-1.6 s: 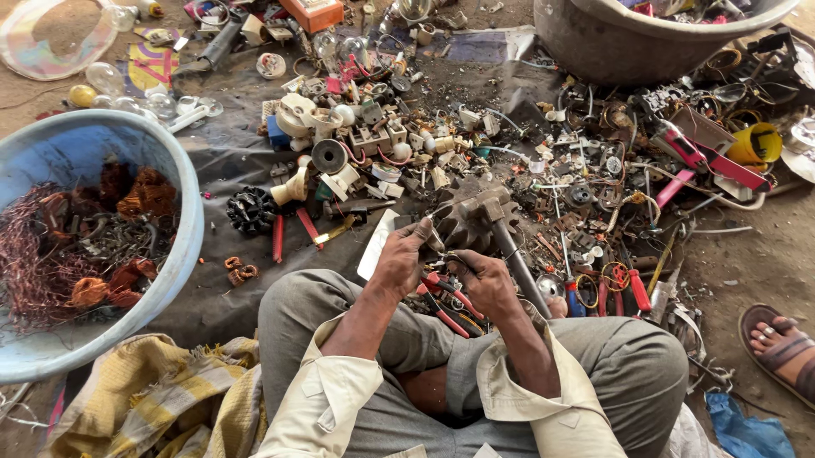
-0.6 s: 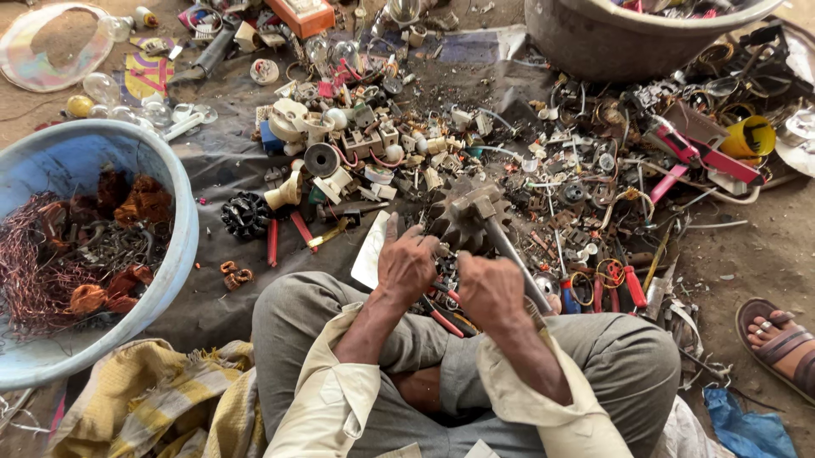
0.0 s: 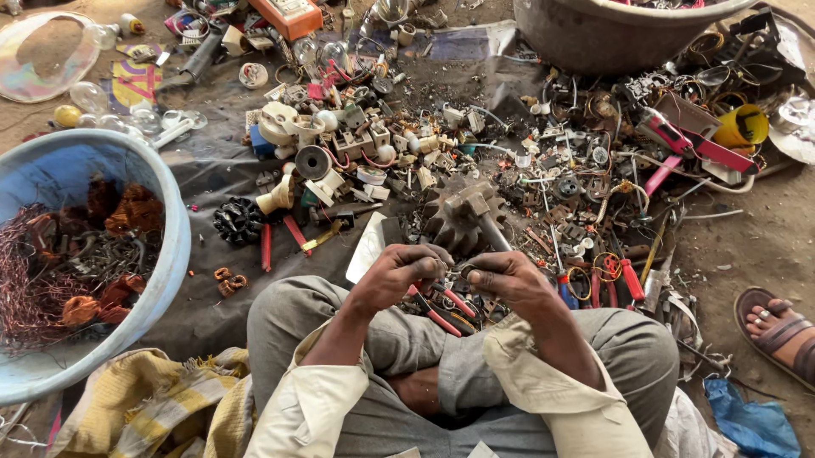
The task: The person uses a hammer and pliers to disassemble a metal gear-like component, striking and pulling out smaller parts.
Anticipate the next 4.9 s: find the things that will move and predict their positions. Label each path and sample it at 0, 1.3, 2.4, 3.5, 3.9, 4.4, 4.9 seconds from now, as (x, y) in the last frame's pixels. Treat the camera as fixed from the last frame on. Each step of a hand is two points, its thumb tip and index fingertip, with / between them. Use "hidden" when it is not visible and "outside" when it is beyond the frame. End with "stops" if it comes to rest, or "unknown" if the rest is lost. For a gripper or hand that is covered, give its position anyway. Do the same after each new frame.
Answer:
small dark metal component with wire: (453, 270) (450, 262) (432, 278) (428, 273) (428, 268) (440, 269) (436, 268)
left hand: (435, 262)/(446, 268) (434, 257)/(441, 267) (430, 257)/(430, 266) (420, 247)/(425, 257) (410, 251)/(411, 262) (432, 267)/(437, 260) (432, 267)/(436, 257)
right hand: (470, 275)/(463, 278) (463, 260)/(456, 269) (441, 285)/(433, 274) (443, 269)/(439, 261) (440, 270)/(436, 260) (433, 270)/(438, 265) (433, 274)/(438, 262)

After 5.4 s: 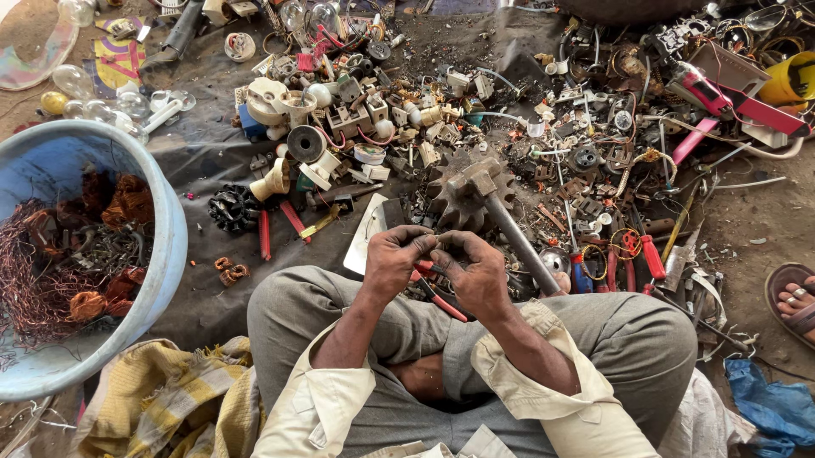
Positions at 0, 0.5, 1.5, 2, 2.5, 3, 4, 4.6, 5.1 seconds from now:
small dark metal component with wire: (436, 246) (420, 253) (435, 250) (439, 245) (447, 244) (450, 252) (456, 263) (465, 295) (460, 299)
left hand: (431, 237)/(434, 235) (418, 228)/(419, 230) (424, 226)/(435, 240) (433, 238)/(425, 202) (435, 243)/(445, 225) (436, 253)/(445, 261) (450, 262)/(447, 257) (452, 323)/(465, 305) (438, 306)/(438, 300)
right hand: (434, 255)/(438, 241) (429, 264)/(432, 254) (451, 244)/(449, 237) (449, 249)/(449, 243) (459, 248)/(454, 245) (460, 247)/(455, 249) (469, 262)/(468, 259) (483, 285)/(477, 287) (481, 293)/(481, 291)

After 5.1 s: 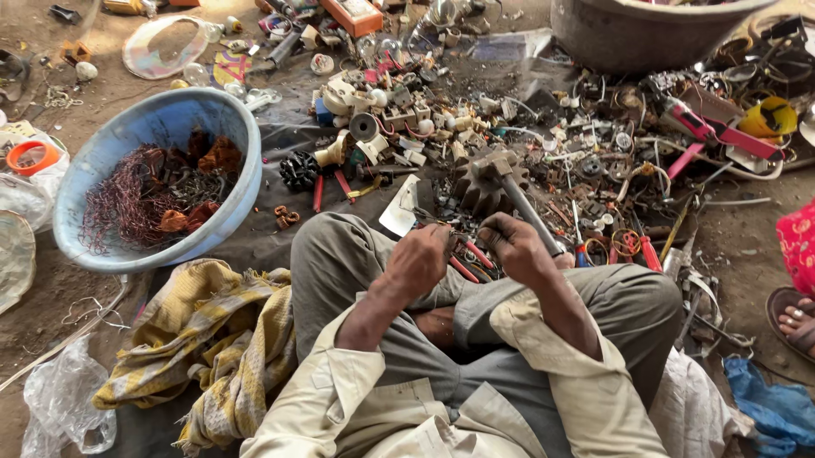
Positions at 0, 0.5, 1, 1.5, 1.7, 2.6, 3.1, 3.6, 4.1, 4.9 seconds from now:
small dark metal component with wire: (463, 237) (460, 244) (455, 251) (444, 248) (447, 262) (444, 258) (443, 255) (440, 250) (438, 248) (391, 215)
left hand: (444, 238)/(445, 237) (455, 242)/(453, 240) (453, 248)/(453, 248) (438, 240)/(447, 231) (447, 250)/(454, 245) (444, 247)/(449, 244) (443, 243)/(444, 239) (441, 240)/(442, 236) (436, 237)/(439, 237) (382, 193)/(379, 191)
right hand: (481, 232)/(481, 233) (480, 231)/(474, 237) (471, 234)/(474, 237) (478, 237)/(472, 243) (460, 254)/(456, 240) (456, 251)/(446, 255) (450, 254)/(442, 255) (447, 251)/(438, 252) (448, 246)/(438, 248) (445, 220)/(444, 214)

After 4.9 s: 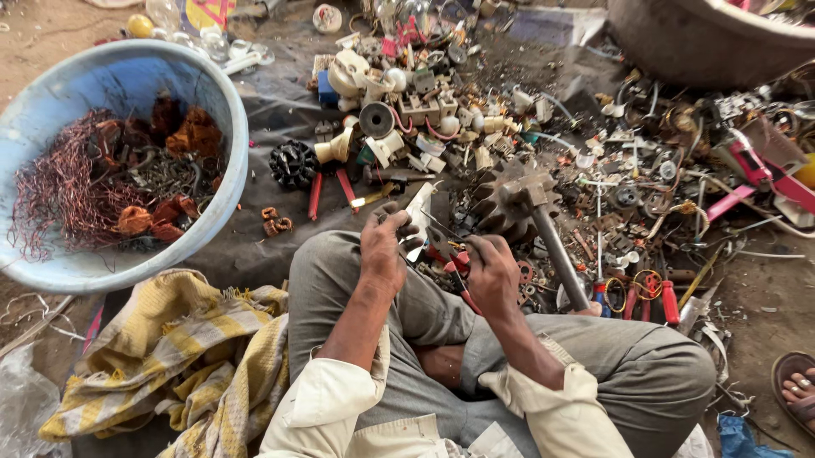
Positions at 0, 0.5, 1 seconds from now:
small dark metal component with wire: (409, 235) (425, 239) (449, 249)
left hand: (401, 211)/(396, 205) (431, 215)/(434, 218) (438, 223)/(440, 234)
right hand: (469, 248)/(468, 240) (463, 276)/(461, 264) (451, 283)/(449, 271)

